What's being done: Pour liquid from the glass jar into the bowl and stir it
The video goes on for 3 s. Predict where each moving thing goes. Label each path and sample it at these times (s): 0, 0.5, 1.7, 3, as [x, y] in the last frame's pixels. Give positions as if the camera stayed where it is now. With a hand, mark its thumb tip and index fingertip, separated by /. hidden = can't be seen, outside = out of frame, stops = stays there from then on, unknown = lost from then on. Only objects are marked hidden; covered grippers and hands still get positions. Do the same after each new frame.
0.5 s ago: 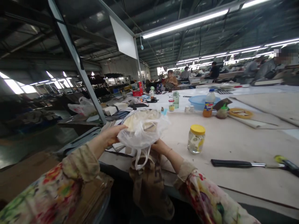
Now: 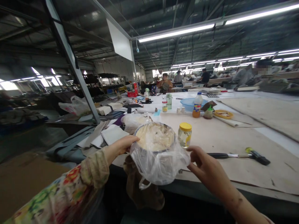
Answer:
yellow bowl with blue rim: [155, 141] [167, 153] [169, 154] hidden
clear plastic bag: [159, 156] [168, 160] [169, 149] [165, 148]
left hand: [142, 141]/[141, 141] [148, 147]/[147, 147] [145, 148]/[155, 145] [151, 140]/[154, 138]
right hand: [185, 162]/[184, 153] [190, 155]/[188, 157] [193, 148]/[194, 146] unknown

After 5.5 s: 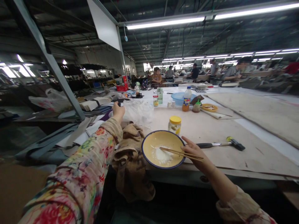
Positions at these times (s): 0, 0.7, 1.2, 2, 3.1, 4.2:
clear plastic bag: [138, 113] [128, 113] stops
glass jar with yellow label: [174, 127] [175, 127] [186, 119] [183, 128] [169, 132] [166, 134]
yellow jar lid: [175, 120] [177, 120] [187, 106] [180, 111] [150, 120] [151, 126]
left hand: [125, 104]/[122, 101] [182, 126]/[177, 118] [191, 113]/[189, 104] [192, 116]/[177, 114] [165, 112]/[153, 121] [162, 119]/[154, 126]
right hand: [180, 146]/[181, 137] [188, 143]/[186, 138] [199, 136]/[201, 126] [182, 137]/[181, 121] [171, 145]/[169, 126] [171, 146]/[168, 128]

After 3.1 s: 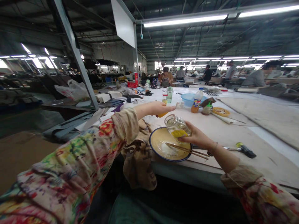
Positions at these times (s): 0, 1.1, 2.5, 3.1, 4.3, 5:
glass jar with yellow label: [178, 128] [175, 130] [176, 130] [177, 130] [184, 129] [186, 129]
yellow jar lid: [161, 114] [161, 120] [160, 121] [160, 120] [174, 115] [178, 113]
left hand: [177, 107]/[164, 116] [173, 114]/[163, 120] [173, 115]/[164, 120] [173, 115]/[163, 120] [191, 109]/[184, 108] [191, 114]/[186, 106]
right hand: [179, 140]/[178, 122] [178, 141]/[177, 124] [180, 140]/[178, 123] [180, 140]/[179, 123] [184, 137]/[181, 122] [186, 136]/[183, 121]

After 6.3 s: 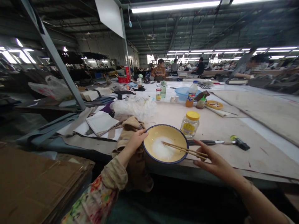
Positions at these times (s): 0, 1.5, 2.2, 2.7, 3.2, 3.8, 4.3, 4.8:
yellow bowl with blue rim: [165, 144] [164, 144] [164, 144] [166, 144] [170, 167] [163, 187] [164, 187] [165, 189]
pair of wooden chopsticks: [185, 151] [185, 151] [192, 145] [182, 142] [192, 159] [199, 191] [200, 194] [203, 191]
right hand: [195, 156]/[194, 139] [193, 145]/[190, 151] [193, 142]/[192, 149] [188, 139]/[183, 138] [199, 153]/[192, 149] [209, 185]/[206, 191] [209, 189]/[206, 196] [210, 184]/[208, 195]

